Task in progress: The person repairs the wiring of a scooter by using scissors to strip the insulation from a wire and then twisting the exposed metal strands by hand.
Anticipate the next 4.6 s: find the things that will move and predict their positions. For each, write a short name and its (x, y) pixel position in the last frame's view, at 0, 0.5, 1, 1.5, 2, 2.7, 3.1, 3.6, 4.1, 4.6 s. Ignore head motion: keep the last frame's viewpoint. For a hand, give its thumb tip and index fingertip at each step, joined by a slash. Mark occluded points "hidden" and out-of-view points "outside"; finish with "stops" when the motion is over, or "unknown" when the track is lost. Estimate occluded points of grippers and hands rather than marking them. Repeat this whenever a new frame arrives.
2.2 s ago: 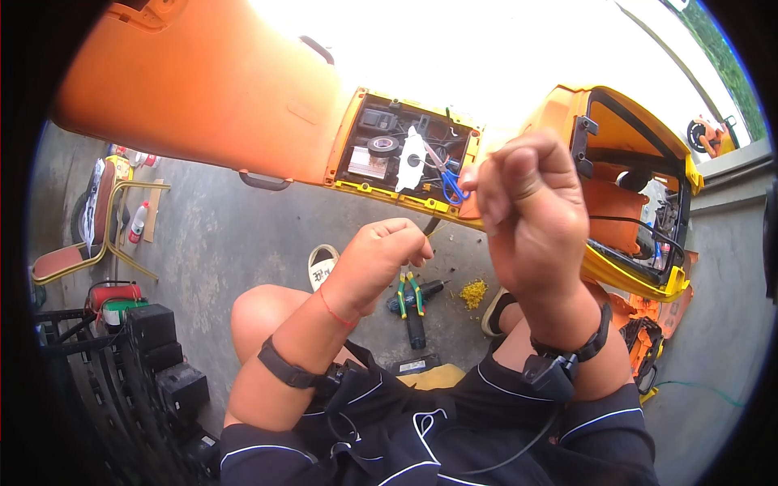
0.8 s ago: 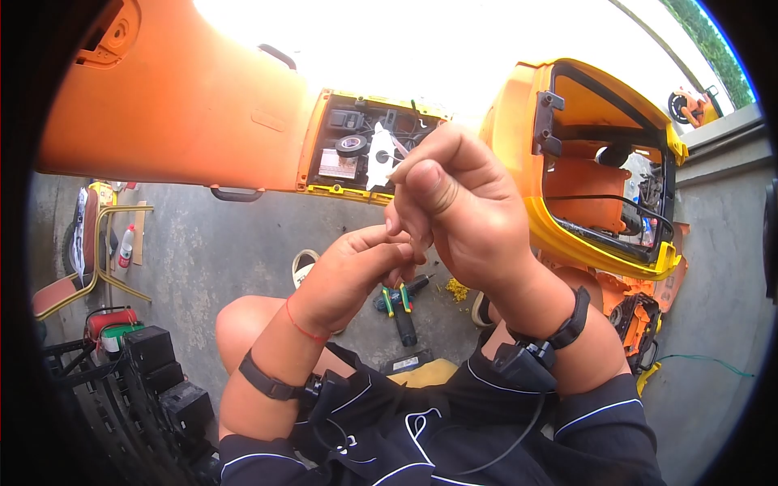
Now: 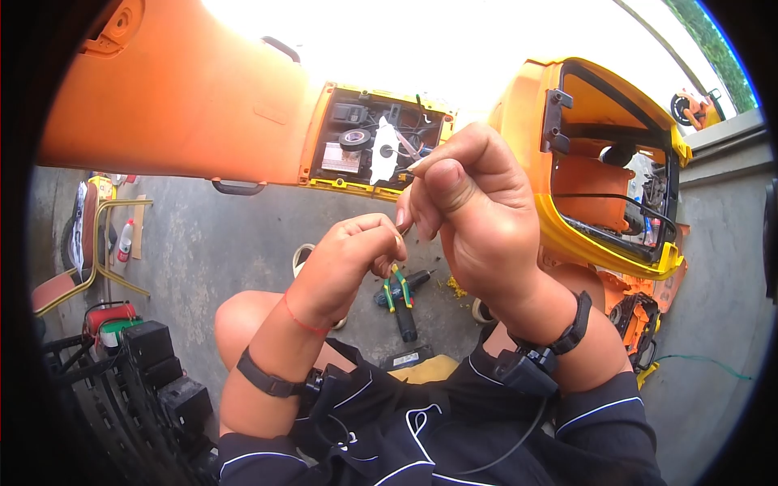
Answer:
thin metal wire strands: (399, 228) (439, 99) (413, 145) (391, 187) (373, 222) (374, 250) (370, 253) (364, 257) (357, 230) (354, 224)
left hand: (394, 235)/(399, 252) (380, 250)/(377, 246) (366, 224)/(369, 203) (372, 223)/(381, 203) (379, 238)/(368, 232) (369, 235)/(367, 235) (345, 231)/(337, 225) (347, 247)/(354, 252) (363, 243)/(364, 241) (356, 246)/(354, 237)
right hand: (448, 161)/(429, 173) (472, 102)/(447, 115) (396, 164)/(377, 172) (365, 189)/(349, 194) (376, 215)/(379, 212) (396, 193)/(417, 194) (406, 190)/(422, 220) (381, 245)/(360, 218) (360, 225)/(356, 221) (357, 206)/(352, 202)

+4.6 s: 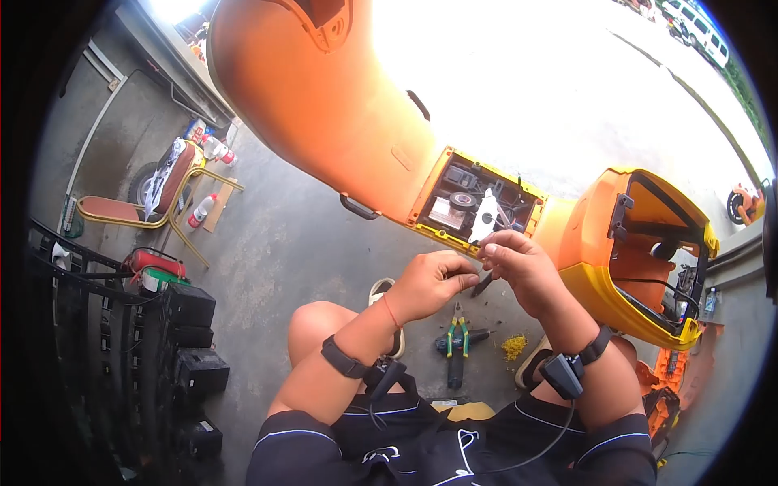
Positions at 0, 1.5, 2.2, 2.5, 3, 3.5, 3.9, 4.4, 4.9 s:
thin metal wire strands: (478, 260) (467, 304) (474, 298) (474, 284) (462, 288) (449, 313) (450, 315) (437, 332) (447, 341)
left hand: (474, 276)/(472, 270) (457, 325)/(468, 330) (461, 292)/(482, 291) (452, 294)/(476, 299) (439, 304)/(440, 302) (429, 294)/(434, 291) (428, 302)/(429, 303) (419, 318)/(420, 311) (432, 322)/(435, 320)
right hand: (487, 247)/(480, 244) (488, 302)/(480, 298) (486, 310)/(482, 305) (491, 298)/(489, 292) (504, 296)/(502, 293) (469, 347)/(470, 344) (477, 336)/(479, 334) (455, 352)/(456, 353) (468, 363)/(469, 355)

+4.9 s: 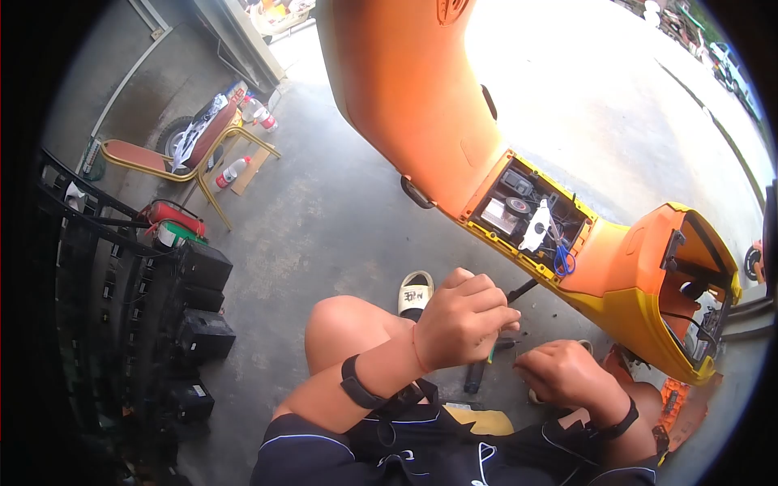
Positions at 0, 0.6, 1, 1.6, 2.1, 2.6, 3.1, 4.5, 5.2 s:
thin metal wire strands: (515, 346) (558, 343) (561, 329) (533, 359) (571, 326) (525, 336) (545, 339) (514, 339) (515, 323)
left hand: (509, 325)/(515, 324) (517, 343)/(521, 341) (520, 339)/(525, 336) (510, 323)/(521, 326) (526, 341)/(537, 346) (509, 314)/(521, 316) (512, 320)/(523, 321) (498, 293)/(507, 294) (492, 299)/(503, 299)
right hand: (527, 370)/(530, 363) (585, 355)/(582, 351) (584, 334)/(583, 334) (558, 385)/(559, 379) (590, 322)/(592, 319) (541, 369)/(552, 366) (573, 351)/(574, 348) (535, 381)/(545, 376) (533, 366)/(544, 366)

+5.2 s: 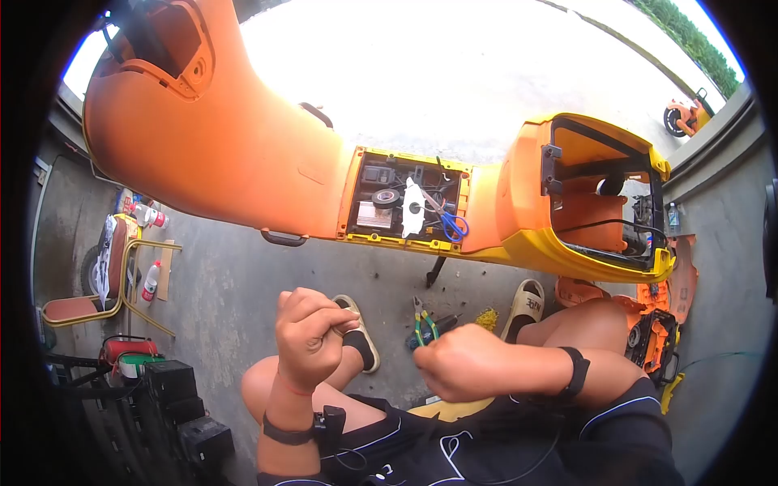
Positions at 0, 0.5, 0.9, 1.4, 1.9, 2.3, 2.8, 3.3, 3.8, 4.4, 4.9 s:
thin metal wire strands: (387, 334) (387, 359) (381, 349) (387, 322) (400, 324) (398, 321) (396, 317) (387, 349) (381, 344) (395, 367) (400, 365)
left hand: (351, 322)/(355, 321) (351, 324)/(357, 324) (348, 315)/(349, 318) (346, 322)/(343, 324) (360, 340)/(356, 345) (356, 334)/(357, 338) (351, 320)/(353, 321) (340, 310)/(343, 310) (346, 320)/(349, 319) (352, 325)/(360, 322) (359, 324)/(366, 323)
right hand: (433, 363)/(445, 358) (430, 392)/(443, 383) (430, 385)/(440, 379) (434, 330)/(439, 325) (453, 301)/(460, 301) (452, 358)/(453, 360) (440, 325)/(458, 319) (436, 372)/(441, 365) (430, 382)/(439, 372) (435, 394)/(444, 382) (444, 397)/(457, 387)

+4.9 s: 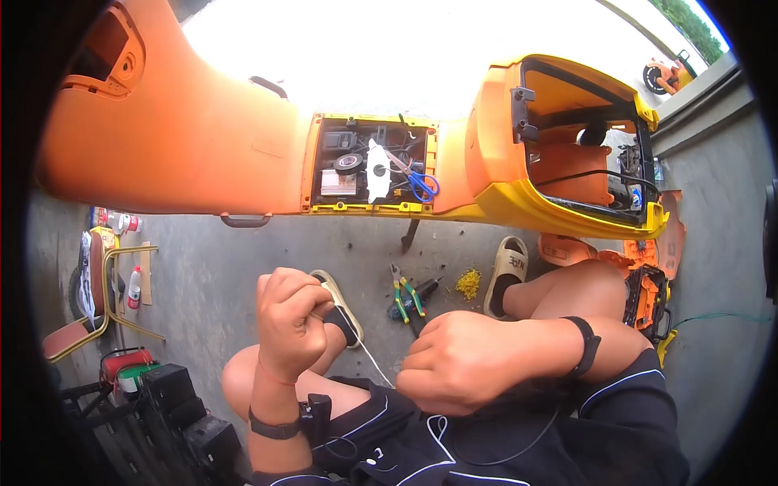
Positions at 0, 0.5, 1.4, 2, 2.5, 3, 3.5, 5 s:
thin metal wire strands: (366, 349) (346, 304) (335, 270) (328, 247) (345, 286) (337, 288) (346, 295) (370, 287)
left hand: (320, 306)/(326, 304) (303, 305)/(301, 304) (318, 306)/(323, 305) (310, 288)/(308, 287) (340, 294)/(334, 291) (327, 296)/(322, 293) (337, 306)/(331, 300) (369, 309)/(363, 285)
right hand: (419, 382)/(432, 371) (405, 327)/(421, 318) (417, 333)/(422, 328) (418, 269)/(420, 255) (369, 288)/(353, 267) (360, 290)/(361, 282) (359, 290)/(361, 282) (384, 289)/(389, 279)

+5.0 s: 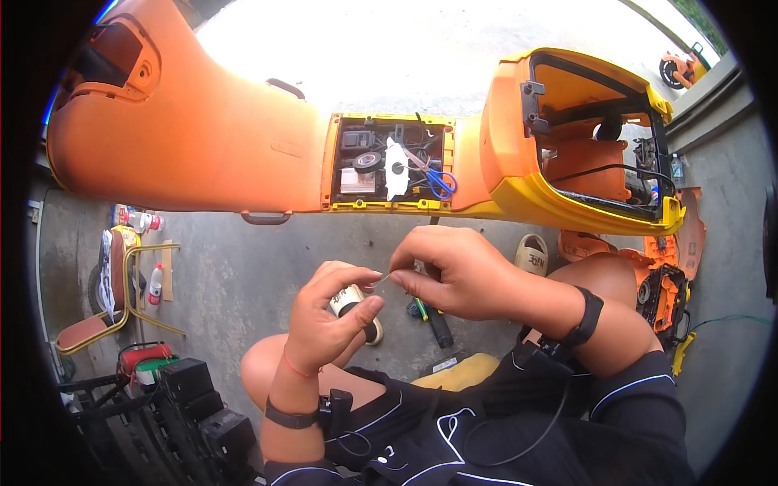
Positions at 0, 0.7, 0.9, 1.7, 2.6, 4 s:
thin metal wire strands: (382, 279) (380, 281) (378, 274) (377, 308) hidden (475, 221)
left hand: (381, 302)/(376, 278) (370, 293)/(367, 290) (362, 293)/(358, 291) (358, 298)/(356, 294) (349, 285)/(338, 283) (431, 221)/(432, 215)
right hand: (395, 281)/(400, 272) (398, 282)/(399, 272) (401, 268)/(400, 258) (411, 328)/(411, 320) (429, 327)/(436, 317) (514, 233)/(504, 230)

